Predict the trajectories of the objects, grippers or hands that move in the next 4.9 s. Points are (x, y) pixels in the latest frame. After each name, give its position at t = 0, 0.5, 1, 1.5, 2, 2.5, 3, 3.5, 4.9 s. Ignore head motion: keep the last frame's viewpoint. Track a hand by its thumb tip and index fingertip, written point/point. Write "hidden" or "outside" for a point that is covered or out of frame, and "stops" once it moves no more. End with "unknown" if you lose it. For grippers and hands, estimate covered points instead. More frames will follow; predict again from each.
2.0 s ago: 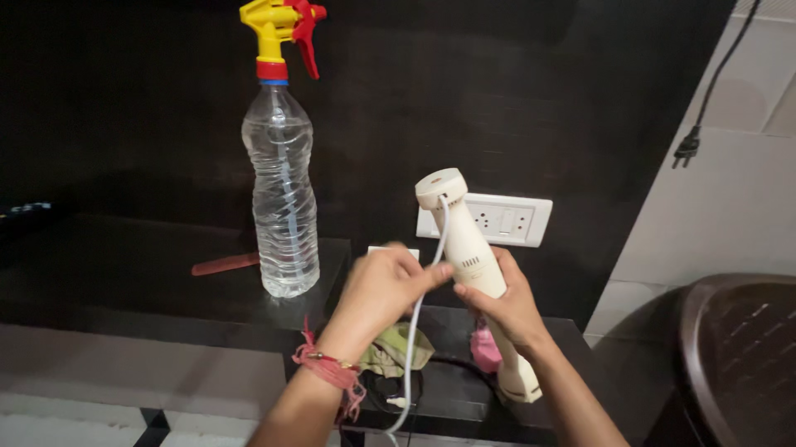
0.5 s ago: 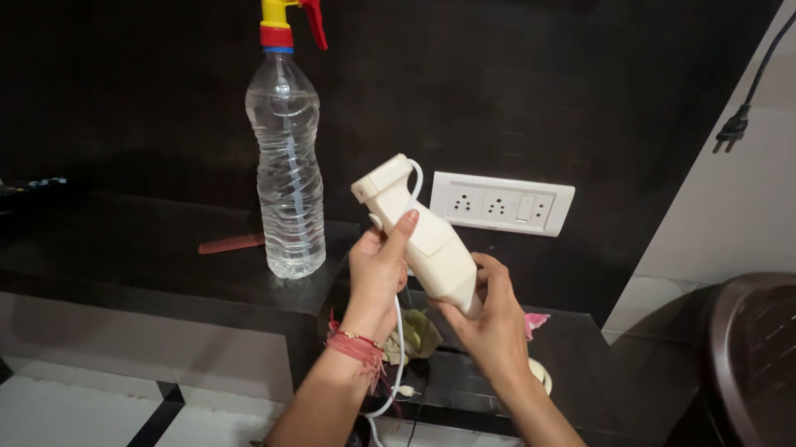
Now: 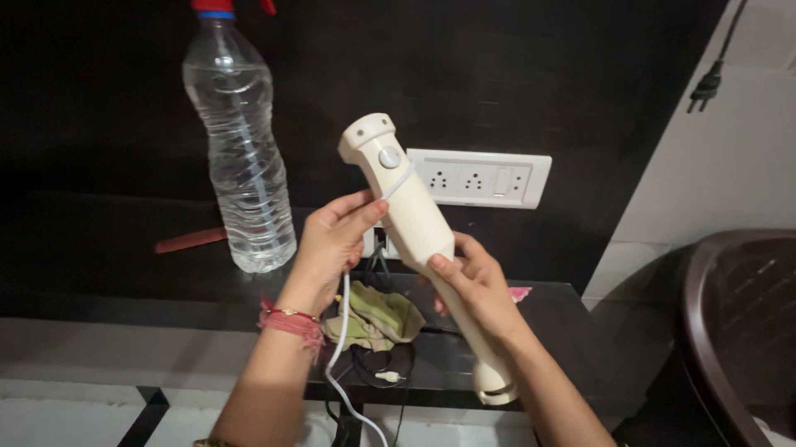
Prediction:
cream hand blender with white cord: (425, 241) (409, 260) (397, 279) (409, 257) (428, 239) (423, 244) (416, 253) (405, 249) (391, 252)
left hand: (380, 204)/(379, 195) (364, 201)/(365, 208) (344, 201)/(379, 222) (355, 195)/(369, 207) (363, 205)/(372, 221) (376, 210)/(386, 216) (360, 208)/(379, 216) (364, 203)/(372, 215) (332, 196)/(372, 214)
right hand: (434, 256)/(431, 239) (445, 254)/(406, 284) (431, 266)/(386, 306) (413, 290)/(437, 262) (440, 272)/(437, 271) (455, 260)/(422, 295) (453, 264)/(423, 316) (411, 310)/(428, 270) (429, 273)/(408, 301)

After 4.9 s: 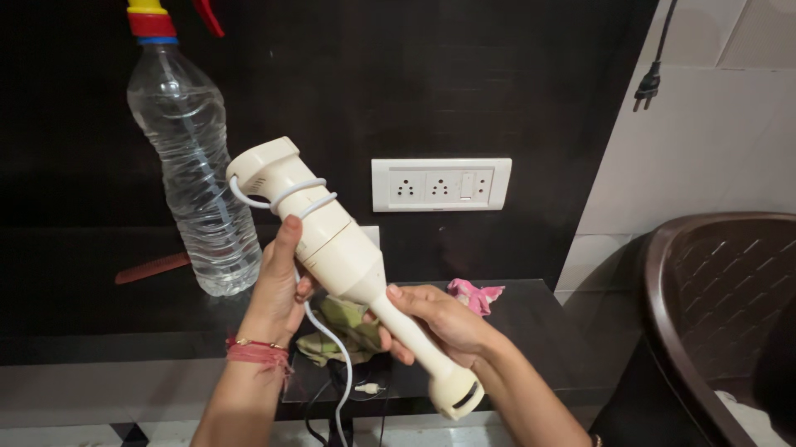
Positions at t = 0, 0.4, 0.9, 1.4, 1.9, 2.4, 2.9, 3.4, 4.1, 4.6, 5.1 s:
cream hand blender with white cord: (353, 269) (355, 260) (377, 248) (406, 220) (395, 232) (380, 258) (403, 265) (419, 248) (409, 264) (409, 284) (414, 262)
left hand: (289, 219)/(333, 233) (303, 217)/(323, 233) (335, 210)/(345, 219) (376, 232)/(377, 220) (333, 222)/(340, 234) (332, 234)/(356, 238) (386, 243)/(381, 230) (390, 252)/(386, 223) (344, 221)/(342, 236) (354, 231)/(382, 241) (363, 221)/(372, 228)
right hand: (393, 287)/(374, 318) (386, 315)/(408, 274) (403, 287)/(419, 270) (419, 272)/(411, 273) (418, 275)/(416, 298) (419, 287)/(397, 329) (391, 309)/(399, 283) (417, 277)/(412, 285) (427, 285)/(416, 300) (446, 290)/(396, 322) (408, 299)/(425, 271)

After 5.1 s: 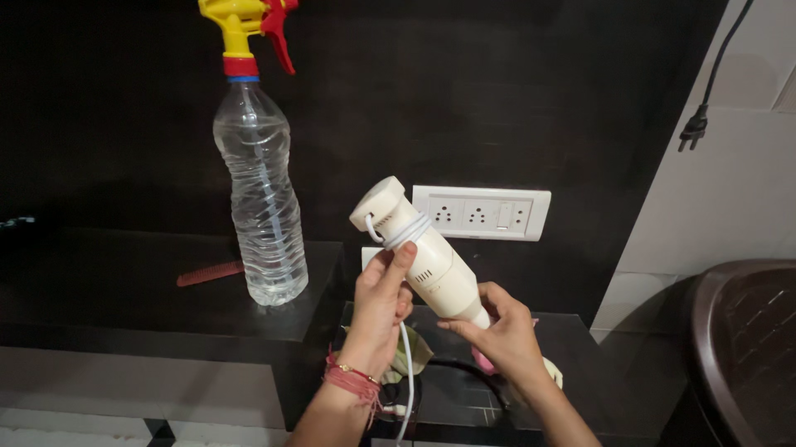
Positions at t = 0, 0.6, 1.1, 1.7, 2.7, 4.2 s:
cream hand blender with white cord: (451, 289) (449, 288) (431, 295) (425, 281) (424, 286) (442, 282)
left hand: (407, 247)/(414, 254) (396, 246)/(396, 279) (393, 253)/(404, 264) (389, 247)/(392, 266) (404, 251)/(383, 236) (392, 255)/(382, 249)
right hand: (443, 326)/(460, 300) (456, 316)/(451, 330) (468, 305)/(412, 344) (424, 319)/(448, 305) (406, 322)/(426, 304) (418, 315)/(425, 276)

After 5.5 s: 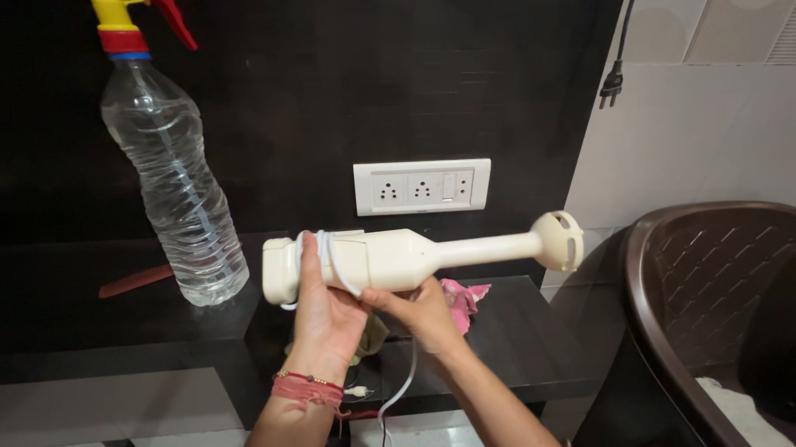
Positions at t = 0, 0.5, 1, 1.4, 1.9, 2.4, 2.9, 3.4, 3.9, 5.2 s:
cream hand blender with white cord: (403, 258) (428, 250) (430, 242) (407, 242) (351, 196) (372, 200) (377, 229) (388, 226) (380, 228) (384, 221)
left hand: (302, 237)/(338, 233) (345, 240)/(379, 243) (359, 288)/(338, 215) (355, 294)/(328, 263) (352, 283)/(337, 262) (379, 299)/(386, 293) (362, 312)/(398, 331) (398, 314)/(360, 250) (389, 305)/(346, 229) (347, 294)/(399, 290)
right hand: (366, 292)/(367, 275) (403, 270)/(404, 275) (408, 260)/(412, 269) (385, 272)/(389, 256) (372, 294)/(367, 263) (395, 272)/(378, 260) (389, 292)/(371, 295) (379, 285)/(375, 275) (372, 292)/(371, 273) (411, 288)/(385, 277)

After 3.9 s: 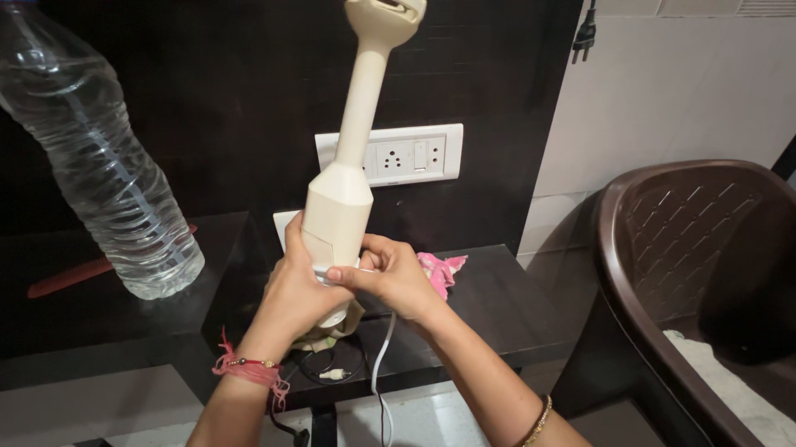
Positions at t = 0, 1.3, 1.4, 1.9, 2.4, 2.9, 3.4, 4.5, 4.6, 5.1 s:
cream hand blender with white cord: (338, 205) (339, 197) (343, 193) (332, 200) (342, 207) (346, 201) (342, 202) (373, 206) (367, 199) (367, 196)
left hand: (355, 286)/(303, 208) (300, 278)/(361, 270) (289, 277)/(361, 264) (293, 281)/(365, 277) (303, 275)/(349, 286) (321, 270)/(344, 250) (359, 249)/(354, 248) (315, 256)/(379, 266) (315, 252)/(377, 264) (310, 240)/(331, 194)
right hand: (333, 274)/(332, 254) (371, 267)/(345, 256) (370, 263)/(352, 269) (365, 263)/(352, 274) (363, 271)/(347, 273) (371, 265)/(361, 266) (367, 261)/(369, 262) (395, 294)/(353, 255) (389, 291)/(356, 247) (373, 287)/(352, 244)

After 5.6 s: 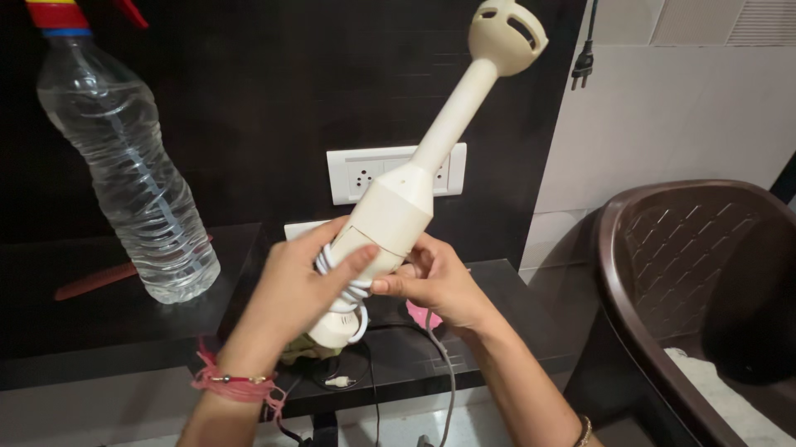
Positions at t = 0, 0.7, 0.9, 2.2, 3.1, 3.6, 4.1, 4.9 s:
cream hand blender with white cord: (397, 206) (369, 198) (384, 213) (402, 222) (361, 240) (335, 266) (316, 247) (336, 234)
left hand: (370, 253)/(358, 223) (376, 288)/(361, 243) (374, 300)/(354, 244) (333, 233)/(289, 211) (294, 230)/(301, 260) (282, 235)/(305, 237) (267, 214)/(284, 229) (278, 235)/(286, 225)
right hand: (376, 285)/(371, 245) (391, 247)/(384, 210) (417, 226)/(416, 179) (408, 256)/(422, 205) (377, 253)/(370, 264) (372, 254)/(355, 313) (344, 287)/(374, 262) (369, 267)/(370, 254)

